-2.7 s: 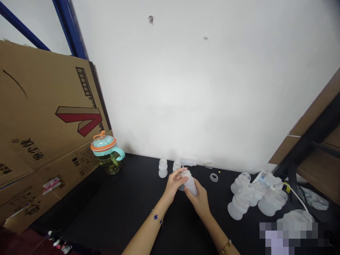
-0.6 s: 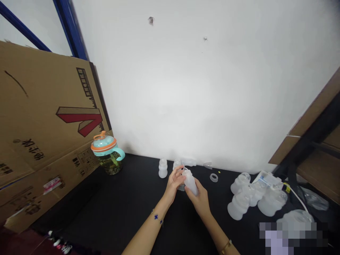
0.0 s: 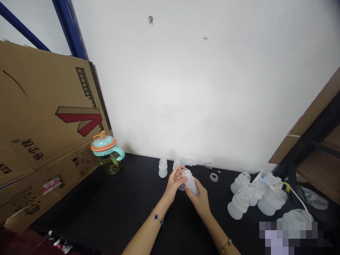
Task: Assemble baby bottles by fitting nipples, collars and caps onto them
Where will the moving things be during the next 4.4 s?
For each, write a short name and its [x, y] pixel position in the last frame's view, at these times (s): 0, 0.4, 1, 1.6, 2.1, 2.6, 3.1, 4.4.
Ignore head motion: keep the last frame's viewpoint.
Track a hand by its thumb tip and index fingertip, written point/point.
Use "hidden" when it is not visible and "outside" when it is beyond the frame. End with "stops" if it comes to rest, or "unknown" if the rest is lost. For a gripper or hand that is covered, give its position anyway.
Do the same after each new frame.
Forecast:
right hand: [187, 186]/[187, 178] [187, 186]/[187, 178] [186, 187]/[187, 178] [186, 187]/[186, 179] [186, 187]/[187, 179] [185, 188]/[185, 182] [184, 190]/[182, 186] [192, 182]/[185, 181]

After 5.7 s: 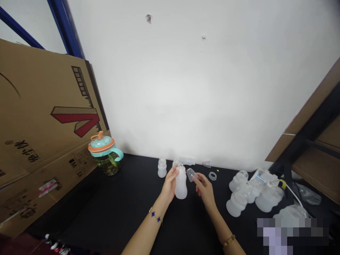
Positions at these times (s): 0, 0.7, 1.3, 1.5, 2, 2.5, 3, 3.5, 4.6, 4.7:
frosted baby bottle with collar and nipple: [181, 183] [184, 186] [184, 186] [184, 186] [184, 188] [189, 187] [189, 189] [190, 191] [191, 194] [191, 194]
clear dome bottle cap: [191, 175] [204, 171] [202, 171] [202, 171] [202, 171] [203, 172] [203, 172] [204, 171] [198, 171] [198, 172]
left hand: [179, 170]/[180, 166] [182, 171]/[185, 171] [182, 170]/[185, 172] [183, 170]/[188, 172] [183, 172]/[188, 176] [190, 179]/[190, 176] [193, 182]/[189, 175] [196, 184]/[193, 178] [197, 186]/[196, 180] [197, 185]/[196, 179]
right hand: [194, 177]/[194, 175] [208, 172]/[204, 172] [201, 176]/[205, 170] [201, 176]/[206, 171] [204, 174]/[206, 171] [208, 174]/[206, 173] [207, 174]/[206, 174] [207, 174]/[206, 173] [203, 175]/[199, 171] [202, 175]/[199, 171]

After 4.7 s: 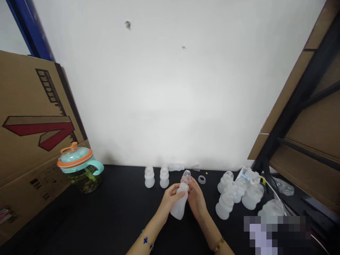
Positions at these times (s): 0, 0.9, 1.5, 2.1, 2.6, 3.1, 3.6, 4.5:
right hand: [191, 179]/[188, 176] [188, 180]/[187, 176] [187, 181]/[187, 176] [187, 181]/[185, 177] [190, 180]/[185, 179] [188, 183]/[183, 182] [187, 184]/[182, 182] [187, 185]/[180, 187]

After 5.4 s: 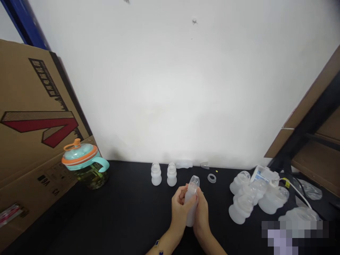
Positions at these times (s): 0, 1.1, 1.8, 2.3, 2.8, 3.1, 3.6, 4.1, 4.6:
frosted baby bottle with collar and nipple: [191, 207] [190, 207] [191, 208] [190, 208] [190, 207] [191, 207] [190, 204] [173, 187] [168, 183]
clear dome bottle cap: [194, 183] [193, 183] [193, 184] [193, 184] [193, 184] [194, 184] [193, 183] [177, 179] [169, 176]
left hand: [196, 195]/[192, 188] [195, 196]/[191, 191] [196, 198]/[190, 193] [196, 197]/[190, 194] [195, 196]/[190, 194] [197, 197]/[191, 192] [196, 195]/[189, 181] [177, 184]/[174, 175] [171, 179]/[167, 171]
right hand: [197, 188]/[189, 187] [196, 189]/[188, 188] [196, 190]/[188, 189] [196, 190]/[188, 189] [196, 190]/[188, 189] [197, 189]/[190, 193] [197, 189]/[191, 183] [213, 180]/[211, 175] [205, 182]/[204, 176]

